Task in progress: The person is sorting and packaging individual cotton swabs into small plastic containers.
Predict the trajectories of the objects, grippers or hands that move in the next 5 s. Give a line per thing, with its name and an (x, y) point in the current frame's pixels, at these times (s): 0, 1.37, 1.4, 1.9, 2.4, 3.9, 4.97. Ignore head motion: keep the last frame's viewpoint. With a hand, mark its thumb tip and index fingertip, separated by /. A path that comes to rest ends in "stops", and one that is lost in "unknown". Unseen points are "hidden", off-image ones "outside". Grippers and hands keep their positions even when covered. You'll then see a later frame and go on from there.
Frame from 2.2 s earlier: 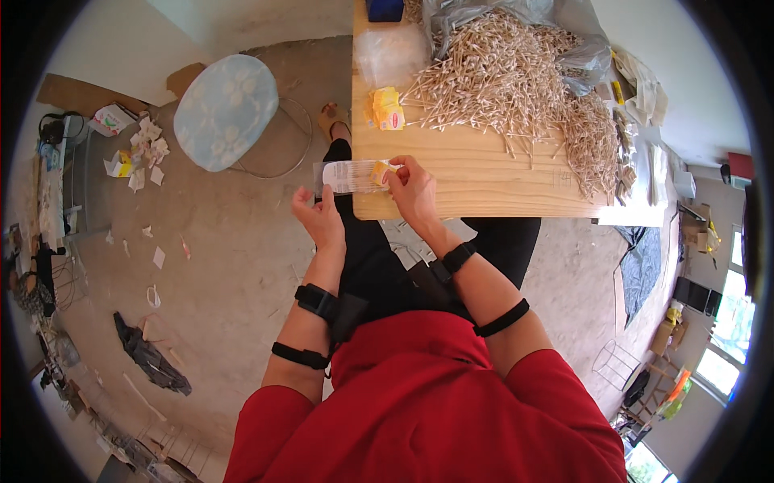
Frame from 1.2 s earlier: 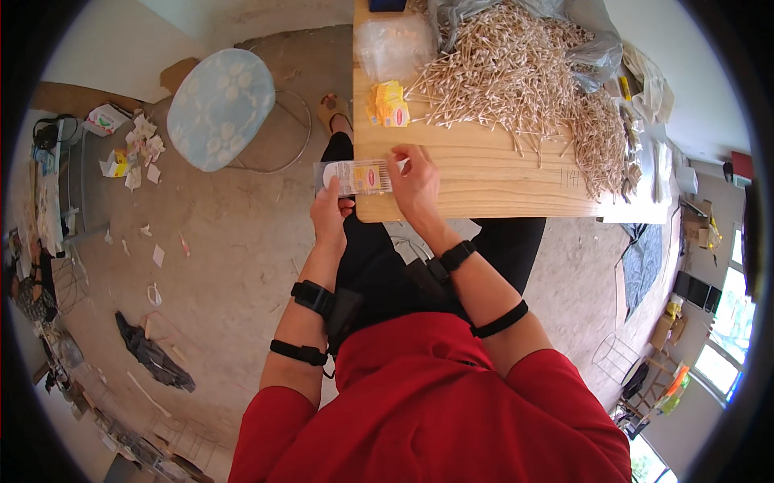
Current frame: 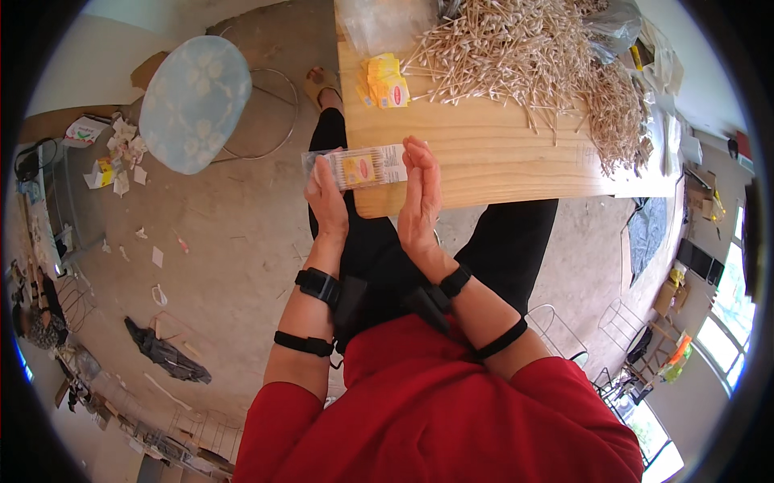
yellow label card with red logo: (358, 169) (356, 169) (354, 170) (354, 170) (354, 170) (347, 172) (343, 170)
left hand: (318, 158)/(339, 151) (314, 162)/(333, 165) (312, 162)/(332, 164) (325, 155)/(333, 154) (324, 155)/(333, 153) (322, 157)/(330, 155) (431, 198)/(434, 184)
right hand: (412, 167)/(407, 146) (381, 175)/(391, 138) (385, 170)/(393, 135) (387, 148)/(387, 120) (421, 157)/(410, 153) (386, 149)/(395, 128) (473, 148)/(475, 136)

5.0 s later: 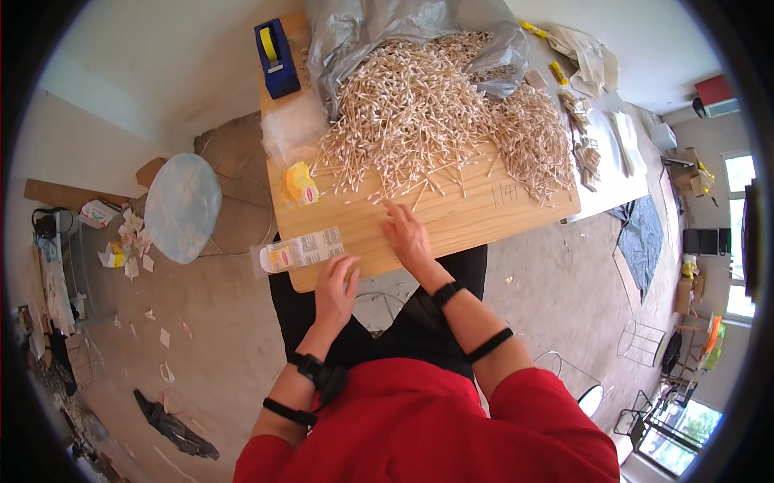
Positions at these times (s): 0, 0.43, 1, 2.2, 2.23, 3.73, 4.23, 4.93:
small bunch of wooden cotton swabs: hidden hidden hidden (398, 232) (398, 231) (380, 250) stops
left hand: (354, 271)/(354, 259) (346, 206)/(339, 202) (390, 246)/(386, 239) (386, 253)/(386, 237) (388, 254)/(389, 236) (381, 258)/(377, 248) (381, 256)/(371, 233) (380, 260)/(374, 235)
right hand: (388, 222)/(388, 211) (420, 214)/(420, 203) (413, 198)/(414, 192) (426, 208)/(428, 206) (426, 207)/(428, 205) (390, 226)/(394, 226) (391, 238)/(390, 230) (411, 221)/(415, 219)

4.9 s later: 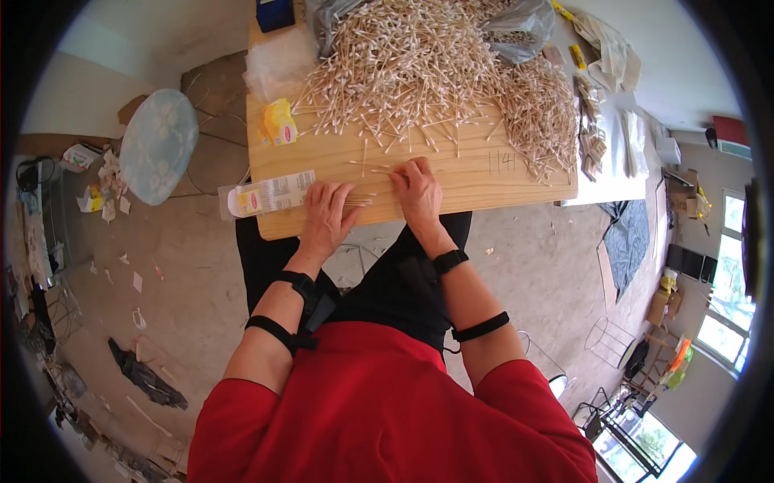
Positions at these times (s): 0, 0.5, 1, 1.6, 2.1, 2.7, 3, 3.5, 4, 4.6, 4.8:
right hand: (394, 174)/(399, 173) (382, 164)/(385, 161) (391, 180)/(395, 178) (366, 153)/(373, 151) (385, 150)/(393, 152) (388, 174)/(394, 174) (388, 185)/(393, 183) (370, 192)/(372, 192) (332, 154)/(340, 152) (351, 149)/(355, 147) (368, 166)/(375, 163)

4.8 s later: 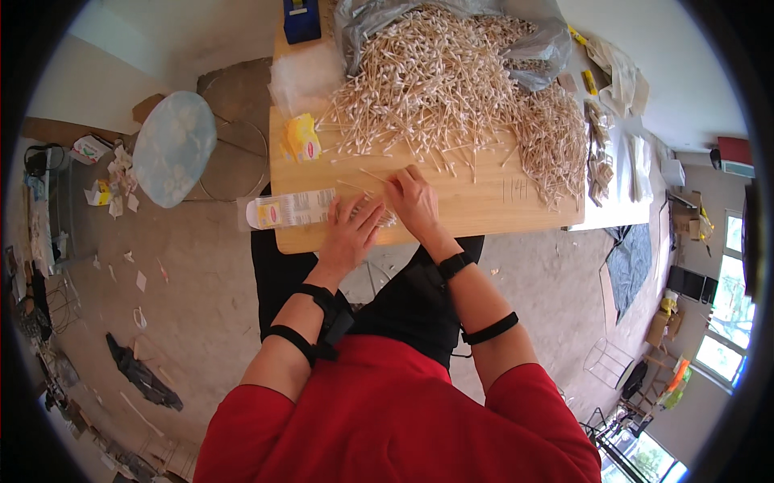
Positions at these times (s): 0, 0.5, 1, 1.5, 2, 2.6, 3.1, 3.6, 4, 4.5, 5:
left hand: (374, 231)/(381, 209) (375, 230)/(382, 207) (371, 230)/(378, 203) (371, 230)/(378, 202) (371, 231)/(379, 202) (370, 230)/(376, 199) (368, 230)/(375, 200) (371, 228)/(362, 181) (373, 211)/(360, 165) (380, 252)/(388, 200) (376, 257)/(394, 212)
right hand: (387, 187)/(393, 184) (389, 183)/(391, 183) (372, 173)/(375, 168) (381, 170)/(383, 165) (370, 173)/(374, 168) (404, 187)/(410, 183) (444, 162)/(450, 165) (398, 200)/(398, 196) (415, 206)/(417, 193) (420, 222)/(426, 195) (410, 222)/(416, 201)

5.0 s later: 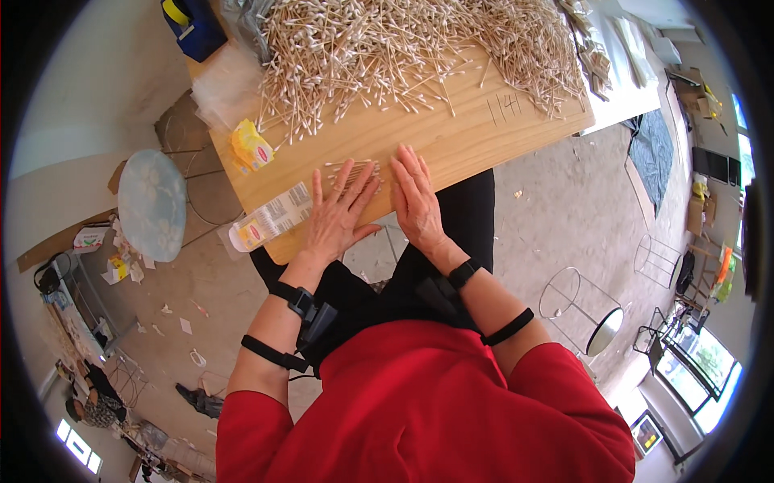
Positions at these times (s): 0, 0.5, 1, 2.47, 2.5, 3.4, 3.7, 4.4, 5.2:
small bunch of wooden cotton swabs: (356, 176) (357, 180) (359, 184) (320, 191) (320, 191) (314, 187) (306, 191) (311, 188) (302, 193)
left hand: (377, 231)/(378, 178) (349, 174)/(316, 141) (337, 172)/(319, 146) (326, 258)/(295, 230) (334, 261)/(302, 232) (322, 221)/(303, 181) (316, 219)/(305, 181) (310, 245)/(254, 207) (319, 252)/(255, 210)
right hand: (399, 184)/(396, 159) (386, 167)/(381, 142) (379, 166)/(371, 143) (314, 216)/(306, 170) (313, 215)/(306, 169) (330, 205)/(312, 174) (325, 204)/(306, 175) (327, 204)/(309, 175) (310, 216)/(290, 187)

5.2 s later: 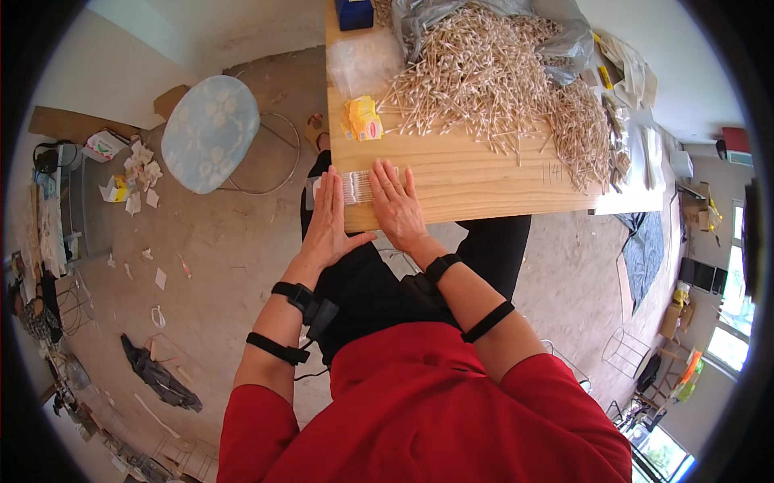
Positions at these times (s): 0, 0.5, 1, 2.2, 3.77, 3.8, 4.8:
small bunch of wooden cotton swabs: (364, 186) (354, 188) (366, 186) (342, 187) (338, 193) stops
left hand: (372, 238)/(337, 174) (369, 240)/(343, 174) (291, 183)/(289, 179) (316, 182)/(317, 195) (362, 260)/(323, 221) (361, 258)/(323, 219) (370, 258)/(341, 214)
right hand: (378, 203)/(374, 170) (368, 202)/(364, 170) (391, 166)/(388, 147) (359, 174)/(349, 163) (453, 173)/(442, 157) (453, 174)/(442, 158) (534, 219)/(555, 209)

